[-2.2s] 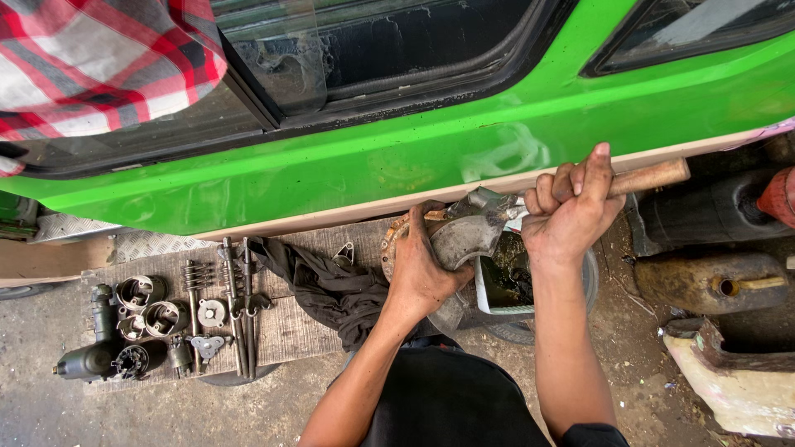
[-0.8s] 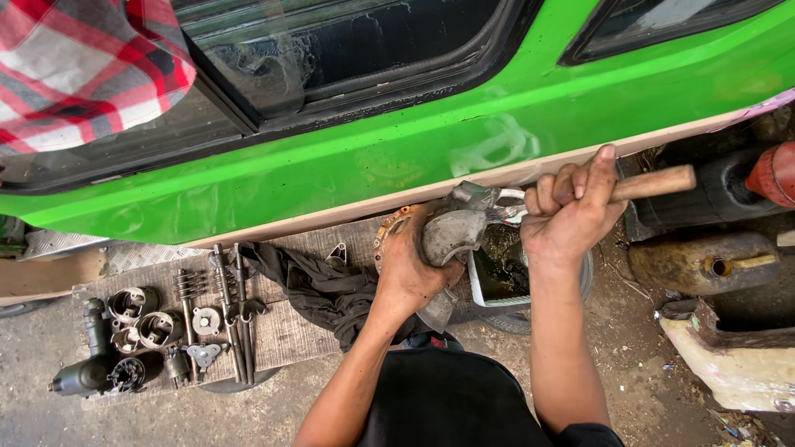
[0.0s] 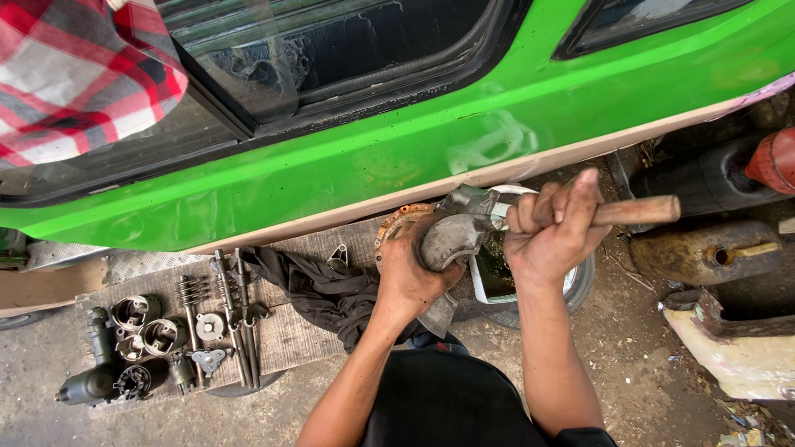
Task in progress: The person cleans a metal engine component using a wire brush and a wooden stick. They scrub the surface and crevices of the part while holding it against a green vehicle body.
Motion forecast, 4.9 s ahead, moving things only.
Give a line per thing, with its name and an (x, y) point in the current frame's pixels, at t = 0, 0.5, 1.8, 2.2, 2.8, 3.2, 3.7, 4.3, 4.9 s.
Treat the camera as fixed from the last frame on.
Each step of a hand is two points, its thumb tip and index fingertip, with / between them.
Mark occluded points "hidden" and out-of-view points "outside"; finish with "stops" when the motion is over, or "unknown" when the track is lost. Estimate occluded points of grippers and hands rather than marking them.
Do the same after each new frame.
curved gray metal engine part: (452, 237) (449, 240) (452, 253) (448, 252) (436, 252) (441, 248) (434, 252) (438, 245) (439, 244)
wooden-handled brush: (574, 215) (537, 211) (524, 249) (527, 254) (488, 268) (518, 236) (493, 243) (511, 246) (544, 211)
left hand: (459, 268)/(443, 215) (457, 271)/(446, 217) (464, 282)/(445, 227) (459, 282)/(446, 228) (453, 278)/(440, 227) (451, 280)/(438, 225) (456, 277)/(441, 228) (448, 275)/(436, 224) (442, 279)/(427, 223)
right hand: (585, 180)/(563, 220) (544, 165)/(530, 209) (512, 200)/(494, 245) (513, 209)/(500, 229) (490, 214)/(472, 254) (494, 204)/(486, 245) (478, 196)/(466, 239) (498, 204)/(487, 245) (542, 173)/(528, 220)

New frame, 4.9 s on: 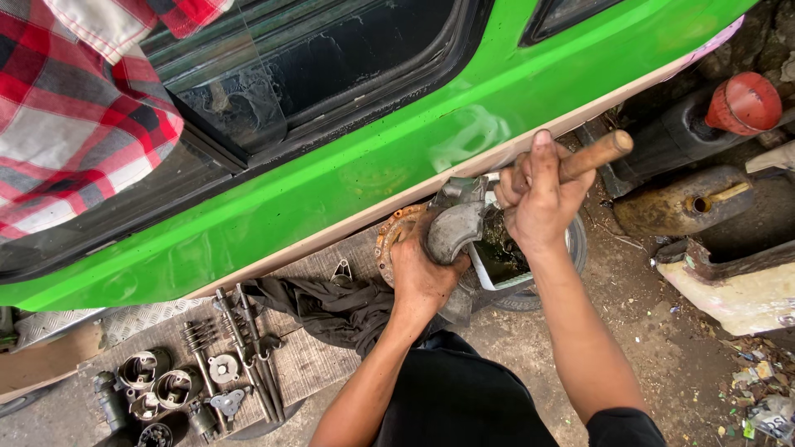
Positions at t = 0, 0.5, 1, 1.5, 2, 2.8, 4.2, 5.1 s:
curved gray metal engine part: (455, 228) (454, 230) (446, 230) (432, 211) (432, 218) (428, 241) stops
wooden-handled brush: (554, 174) (549, 173) (508, 210) (595, 186) (554, 188) (506, 167) (521, 169) (539, 198)
left hand: (465, 261)/(440, 211) (465, 258)/(441, 209) (463, 259)/(440, 210) (437, 242)/(424, 194) (439, 245)/(426, 175) (437, 275)/(415, 223) stops
right hand: (547, 139)/(541, 185) (535, 136)/(528, 177) (490, 159)/(486, 176) (616, 140)/(595, 187) (574, 147)/(550, 191) (502, 128)/(499, 173) (518, 135)/(509, 178) (540, 161)/(525, 201)

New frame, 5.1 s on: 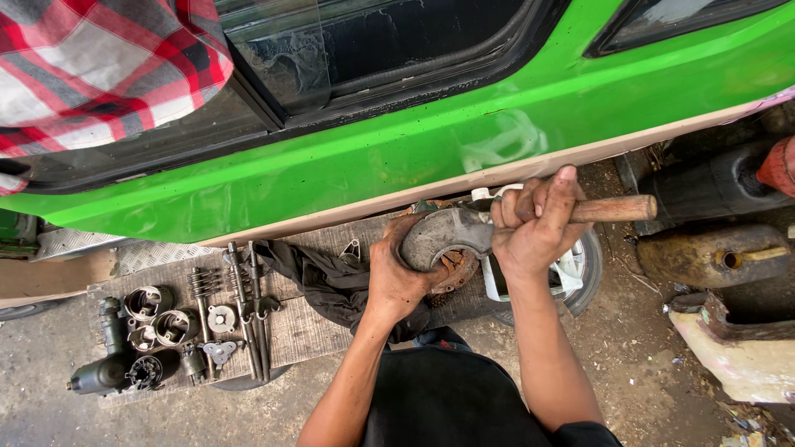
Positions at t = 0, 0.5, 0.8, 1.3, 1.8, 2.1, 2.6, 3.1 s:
curved gray metal engine part: (443, 232) (446, 231) (446, 231) (445, 237) (449, 234) (451, 243) (456, 238) (460, 240)
wooden-handled brush: (562, 212) (568, 208) (557, 194) (546, 177) (552, 164) (533, 163) (553, 167) (561, 170)
left hand: (441, 270)/(425, 216) (441, 270)/(428, 214) (443, 270)/(427, 216) (445, 272)/(431, 219) (448, 268)/(429, 219) (459, 278)/(437, 228) stops
right hand: (570, 174)/(546, 213) (568, 166)/(547, 208) (539, 151)/(532, 194) (550, 140)/(538, 182) (529, 130)/(532, 175) (522, 130)/(521, 173) (537, 126)/(537, 174) (545, 130)/(545, 175)

